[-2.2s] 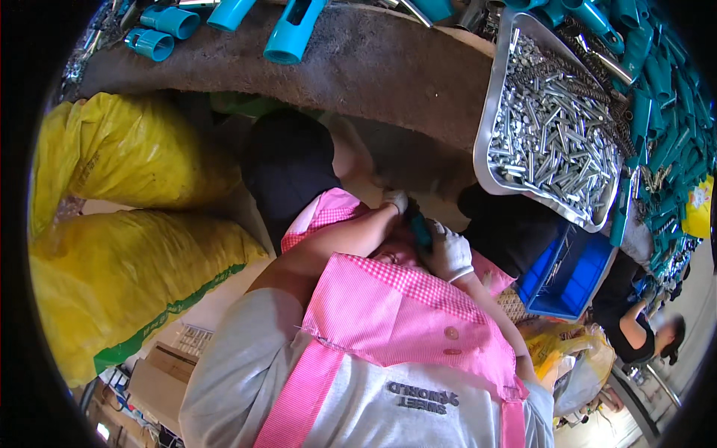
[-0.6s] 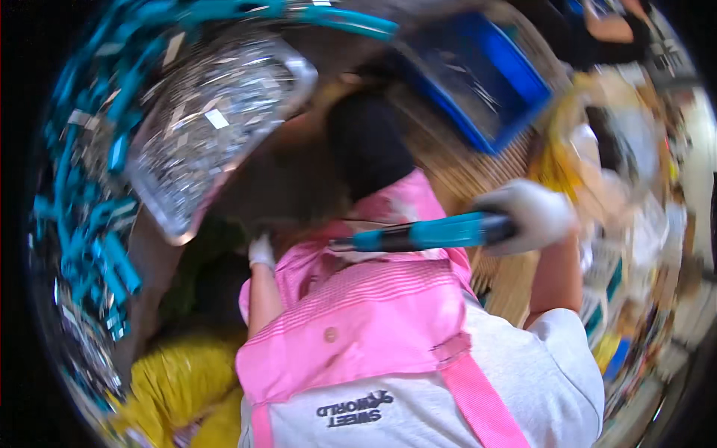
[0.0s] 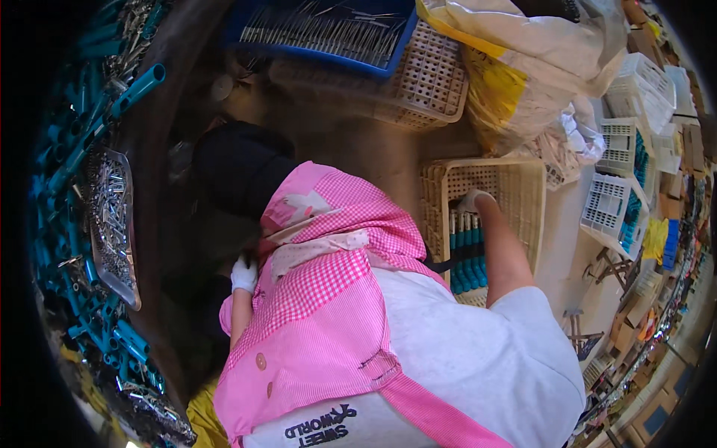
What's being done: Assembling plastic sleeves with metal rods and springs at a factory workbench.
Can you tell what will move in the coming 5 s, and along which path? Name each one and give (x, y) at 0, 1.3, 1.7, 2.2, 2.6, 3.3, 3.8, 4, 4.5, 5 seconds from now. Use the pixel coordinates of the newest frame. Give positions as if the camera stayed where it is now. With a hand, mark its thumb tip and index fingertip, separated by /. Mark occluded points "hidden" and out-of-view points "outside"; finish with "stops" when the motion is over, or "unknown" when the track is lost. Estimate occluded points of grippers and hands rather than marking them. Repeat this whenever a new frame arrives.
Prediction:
slotted metal tube: hidden hidden hidden hidden (102, 304) (107, 300) (132, 336) (146, 317) (156, 288) (192, 234)
left hand: (253, 256)/(247, 251) (261, 249)/(257, 246) (212, 259)/(209, 250) (129, 307)/(122, 302) (134, 325)/(123, 323) (135, 372)/(131, 373) (139, 320)/(134, 304) (146, 321)/(138, 298) (152, 295)/(151, 268) (184, 240)/(185, 215)
right hand: (459, 212)/(466, 208) (430, 205)/(428, 204) (186, 102)/(184, 100) (96, 253)/(95, 249) (111, 294)/(116, 304) (121, 302)/(106, 292) (133, 325)/(121, 330) (117, 309)/(109, 299) (127, 254)/(124, 253) (295, 34)/(295, 34)

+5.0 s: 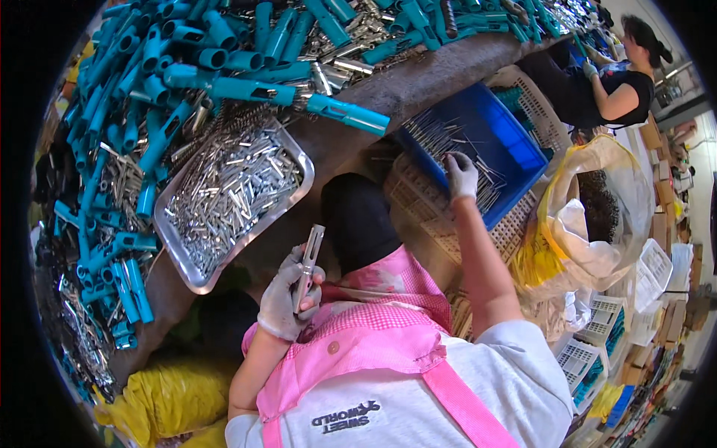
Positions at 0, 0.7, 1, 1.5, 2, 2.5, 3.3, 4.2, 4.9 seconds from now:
slotted metal tube: (307, 268) (303, 253) (300, 261) (307, 271) (267, 299) (276, 312) (287, 313) (250, 321) (261, 311)
thin metal rod: hidden hidden hidden (455, 127) (327, 205) (297, 267) (302, 270) hidden hidden
left hand: (297, 267)/(307, 246) (293, 251)/(301, 235) (291, 259)/(298, 243) (295, 269)/(303, 251) (255, 298)/(267, 274) (268, 320)/(281, 294) (280, 322)/(296, 295) (245, 323)/(246, 306) (255, 317)/(261, 300)
right hand: (444, 155)/(441, 154) (425, 139)/(429, 141) (419, 138)/(424, 139) (442, 140)/(442, 137) (354, 216)/(350, 211) (307, 268)/(296, 260) (303, 273)/(295, 263) (215, 142)/(201, 135) (266, 249)/(261, 242)

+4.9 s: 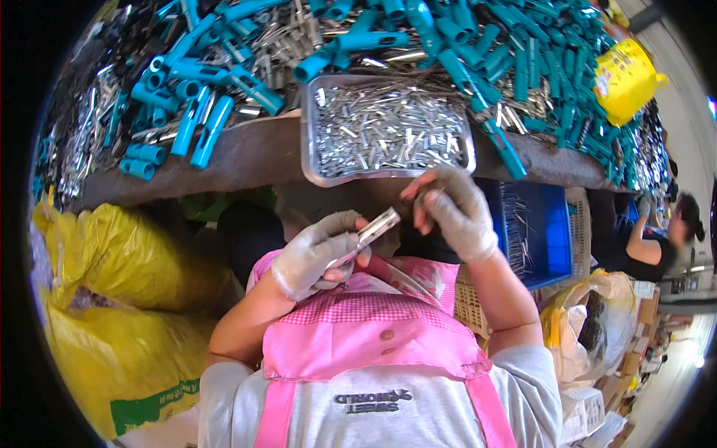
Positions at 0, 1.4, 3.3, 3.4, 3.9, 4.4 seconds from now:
slotted metal tube: (362, 239) (357, 262) (366, 204) (370, 206) hidden hidden
teal slotted plastic sleeve: (504, 148) (407, 242) (361, 213) (366, 212) (364, 218) (323, 203)
small metal pin: hidden hidden (408, 175) (378, 215) (365, 230) hidden
left hand: (356, 240)/(366, 230) (354, 256)/(368, 251) (341, 216)/(363, 216) (346, 218)/(366, 214) (348, 238)/(359, 220) (323, 252)/(307, 205)
right hand: (428, 193)/(418, 186) (428, 212)/(422, 203) (422, 176)/(421, 168) (397, 219)/(393, 209) (371, 239)/(375, 218) (320, 217)/(322, 204)

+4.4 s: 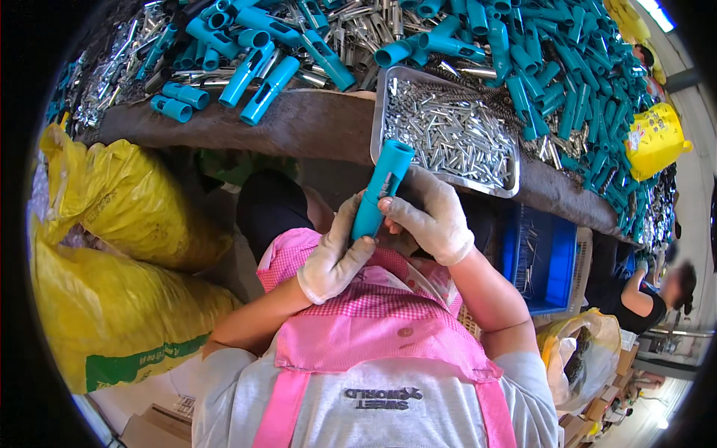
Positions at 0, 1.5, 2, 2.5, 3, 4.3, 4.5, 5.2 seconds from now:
slotted metal tube: hidden (345, 250) (364, 248) (366, 256) (362, 257) (335, 267) (337, 264) (328, 255)
teal slotted plastic sleeve: (381, 190) (347, 180) (366, 174) (378, 184) (381, 186) (332, 198) (333, 196) (322, 181)
small metal pin: hidden (410, 140) (378, 176) (384, 190) hidden hidden hidden hidden
left hand: (371, 239)/(363, 189) (339, 178)/(353, 176) (361, 173)/(371, 170) (369, 183)/(383, 174) (371, 187)/(383, 175) (329, 199)/(342, 198) (324, 191)/(344, 190) (308, 176)/(337, 169)
right hand: (380, 205)/(380, 192) (411, 151)/(413, 141) (382, 188)/(384, 177) (389, 196)/(389, 190) (391, 198)/(394, 187) (424, 158)/(422, 144) (405, 126)/(409, 113) (403, 113)/(406, 105)

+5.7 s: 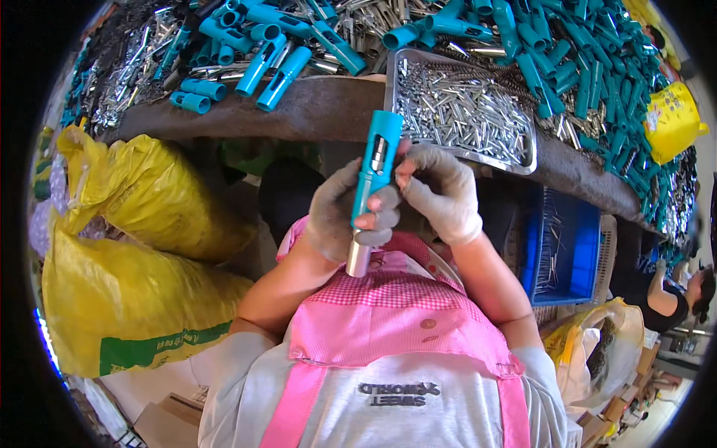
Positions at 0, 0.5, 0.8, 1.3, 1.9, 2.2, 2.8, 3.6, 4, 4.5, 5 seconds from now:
slotted metal tube: (358, 255) (362, 259) (362, 264) (377, 231) (334, 186) (301, 209) hidden hidden hidden hidden hidden
teal slotted plastic sleeve: (376, 168) (388, 181) (394, 189) (377, 167) (284, 138) (277, 142) (296, 164) (361, 167) (369, 168) (386, 195) (360, 175)
black grip sleeve: hidden hidden hidden hidden hidden hidden outside (414, 127) (488, 120) (403, 188) (363, 171)
left hand: (357, 158)/(405, 149) (374, 168)/(414, 187) (381, 174)/(422, 191) (362, 176)/(386, 158) (260, 142)/(284, 124) (266, 146)/(288, 139) (295, 171)/(302, 162) (353, 195)/(341, 163) (365, 195)/(351, 160) (394, 215)/(393, 148) (376, 200)/(359, 166)
right hand: (401, 184)/(403, 176) (406, 190)/(410, 186) (408, 197)/(410, 194) (367, 252)/(367, 235) (340, 199)/(344, 180) (309, 106)/(325, 101) outside (435, 151)/(425, 113) (512, 116)/(489, 75) (412, 167)/(406, 153) (420, 93)/(403, 84)

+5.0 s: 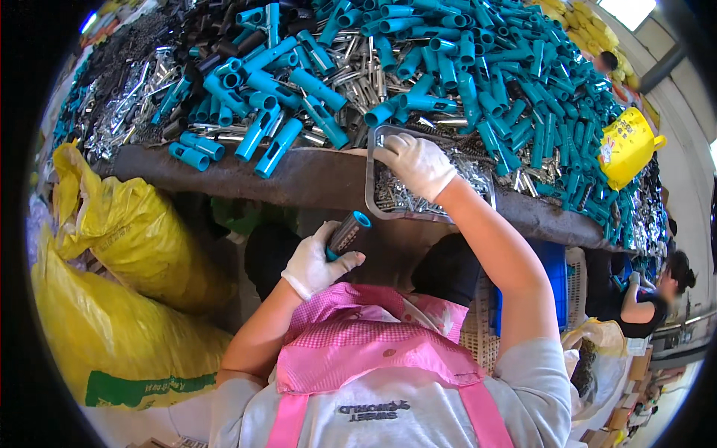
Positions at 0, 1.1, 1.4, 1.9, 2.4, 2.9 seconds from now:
slotted metal tube: hidden hidden (358, 274) (331, 288) (309, 298) (290, 307)
teal slotted plastic sleeve: (346, 236) (376, 227) (364, 208) (360, 273) (364, 321) (363, 309)
black grip sleeve: (348, 233) (377, 226) (365, 204) (363, 271) (369, 320) (371, 308)
coil spring: hidden (386, 209) (370, 180) (394, 253) hidden hidden
teal plastic handle: hidden (469, 88) (479, 116) (460, 251) (423, 312) (422, 303)
left hand: (361, 258)/(345, 229) (395, 250)/(385, 231) (385, 224)/(381, 195) (368, 289)/(364, 265) (368, 341)/(382, 324) (356, 320)/(361, 299)
right hand: (396, 163)/(381, 156) (465, 85)/(477, 60) (490, 156)/(516, 137) (458, 274)/(450, 253) (435, 310)/(423, 298) (421, 333)/(412, 319)

